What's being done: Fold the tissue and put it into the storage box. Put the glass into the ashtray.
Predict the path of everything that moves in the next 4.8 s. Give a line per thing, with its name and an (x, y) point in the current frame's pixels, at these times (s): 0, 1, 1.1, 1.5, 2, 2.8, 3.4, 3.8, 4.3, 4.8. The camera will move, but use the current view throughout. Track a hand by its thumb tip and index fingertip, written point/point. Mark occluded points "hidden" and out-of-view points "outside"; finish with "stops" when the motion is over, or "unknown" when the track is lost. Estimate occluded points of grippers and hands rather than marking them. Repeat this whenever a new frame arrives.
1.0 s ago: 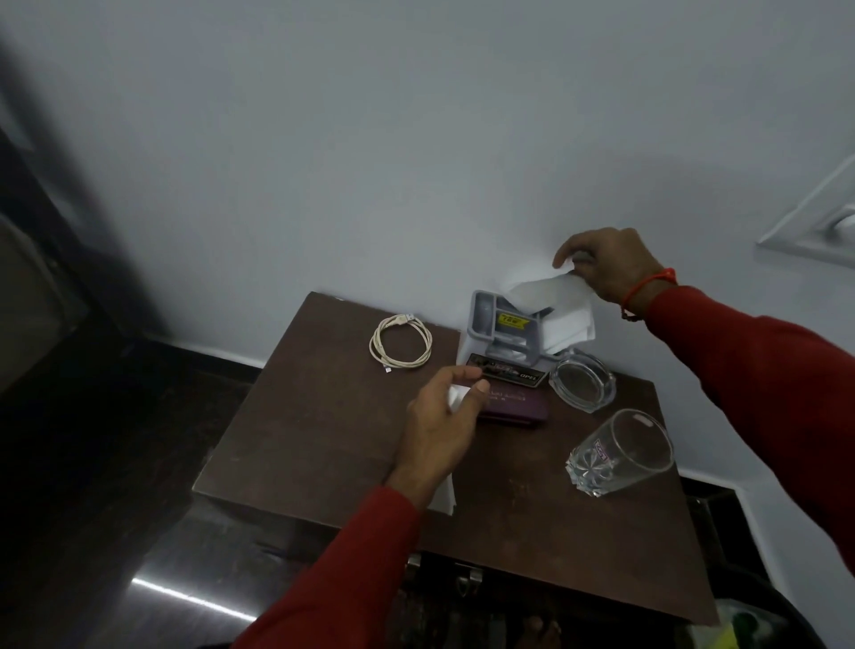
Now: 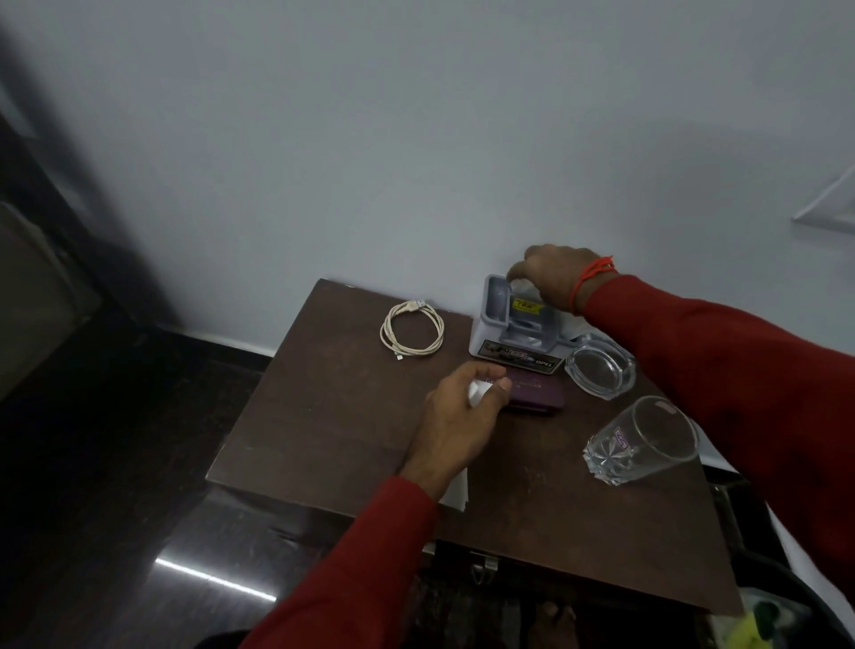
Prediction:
white folded tissue: (461, 462) (488, 351) (502, 319) (525, 272) (519, 256) (512, 282) (507, 295) stops
clear drinking glass: (639, 442) (639, 442) (639, 442) (639, 442) (639, 442) (639, 442) (639, 442) (639, 442) (634, 441) (661, 340)
left hand: (507, 375)/(507, 367) (437, 337)/(424, 314) (439, 338)/(424, 314) (442, 349)/(443, 342) (445, 346)/(448, 341) (452, 347)/(453, 344) (455, 341)/(455, 336) (490, 357)/(491, 350) (506, 365)/(507, 360) (504, 363)/(505, 357)
right hand: (538, 281)/(510, 276) (495, 348)/(490, 312) (515, 316)/(514, 294) (539, 256)/(533, 216) (533, 228)/(533, 205) (538, 251)/(536, 233) (556, 250)/(554, 231) (642, 400)/(667, 347) (619, 461)/(635, 384) (644, 356)/(668, 296)

